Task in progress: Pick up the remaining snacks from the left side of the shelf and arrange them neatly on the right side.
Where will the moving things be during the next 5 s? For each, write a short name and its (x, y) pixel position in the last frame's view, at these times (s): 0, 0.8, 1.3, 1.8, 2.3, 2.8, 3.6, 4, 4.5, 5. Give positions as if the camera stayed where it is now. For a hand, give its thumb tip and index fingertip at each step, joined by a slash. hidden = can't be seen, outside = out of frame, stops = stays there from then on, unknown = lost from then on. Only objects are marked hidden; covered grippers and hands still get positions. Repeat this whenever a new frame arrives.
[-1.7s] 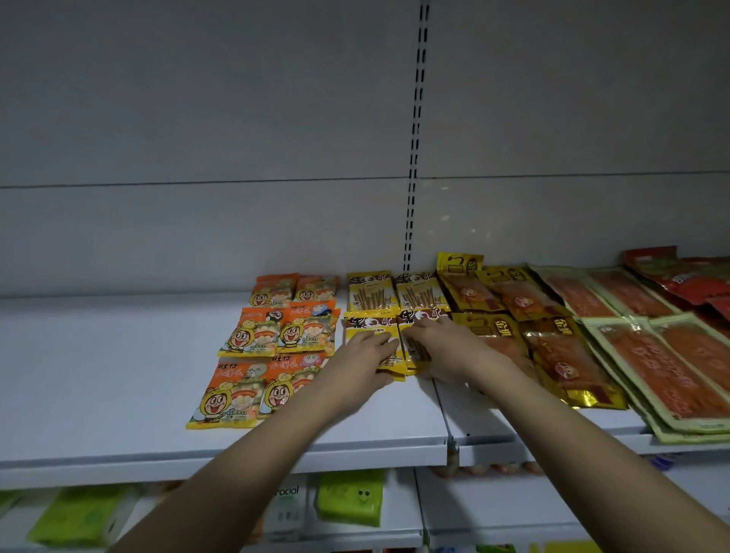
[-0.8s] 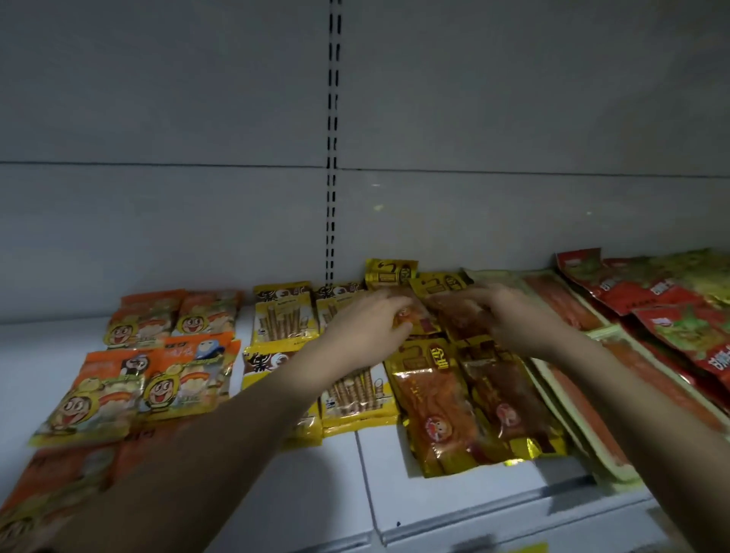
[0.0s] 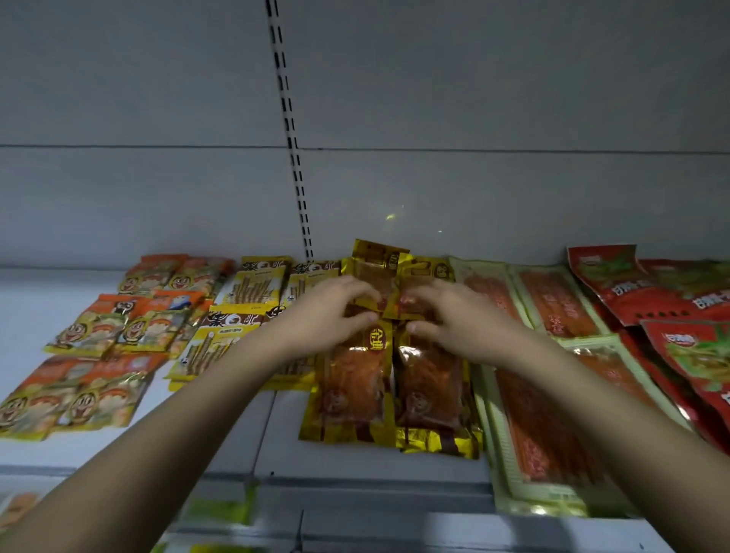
left hand: (378, 314)/(381, 295) (406, 388)/(403, 337) (528, 318)/(499, 314) (528, 313)/(506, 298) (574, 429)/(555, 379) (572, 525)/(585, 422) outside/(658, 324) (709, 295)/(662, 286) (687, 288)/(647, 280) (675, 308)/(652, 278)
right hand: (403, 324)/(402, 284) (419, 380)/(418, 322) (556, 315)/(552, 315) (552, 313)/(535, 294) (623, 431)/(580, 383) (659, 522)/(588, 397) (729, 363)/(691, 309) outside (705, 306)/(675, 277) outside/(689, 283)

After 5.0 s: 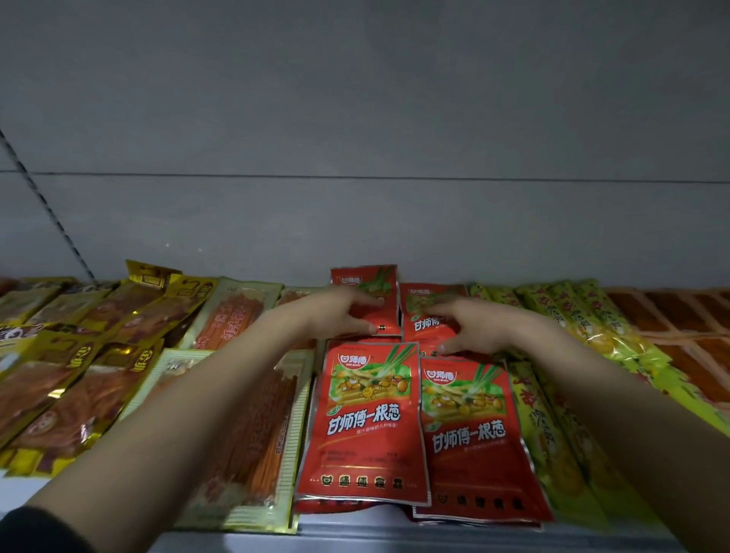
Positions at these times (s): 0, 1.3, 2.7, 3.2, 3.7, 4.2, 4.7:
red snack bag with green onion picture: (366, 422) (370, 411) (343, 403) stops
left hand: (377, 329)/(382, 300) (384, 326)/(393, 305) (527, 379)/(502, 330) (547, 328)/(524, 314) (555, 335)/(533, 320) (683, 467)/(633, 383) (690, 529)/(640, 405)
right hand: (434, 350)/(421, 304) (431, 356)/(419, 318) (547, 367)/(535, 327) (599, 327)/(584, 296) (596, 335)/(581, 300) (675, 416)/(642, 358) (661, 440)/(638, 387)

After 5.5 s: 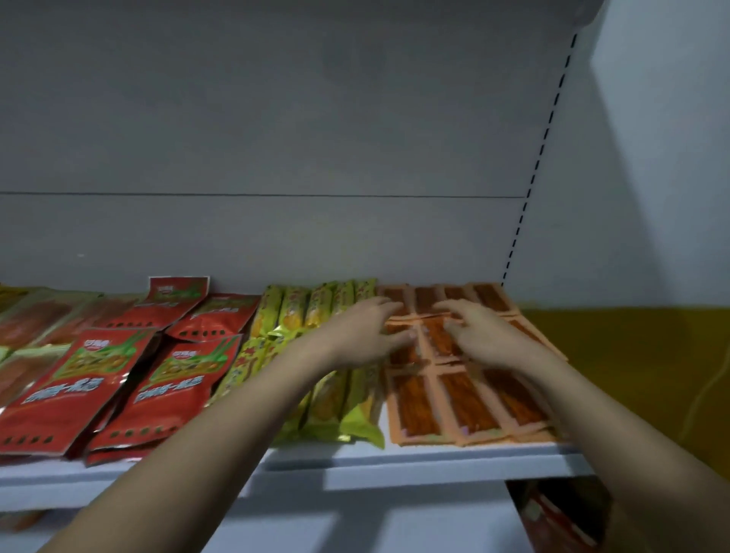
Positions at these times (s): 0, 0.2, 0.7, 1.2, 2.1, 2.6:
left hand: (412, 333)/(400, 299) (429, 323)/(416, 303) (455, 317)/(440, 297) (424, 332)/(420, 320) (444, 403)/(436, 371) (530, 425)/(521, 381)
right hand: (445, 321)/(433, 304) (482, 312)/(466, 298) (463, 311)/(451, 295) (459, 332)/(436, 308) (459, 382)/(445, 352) (555, 402)/(535, 374)

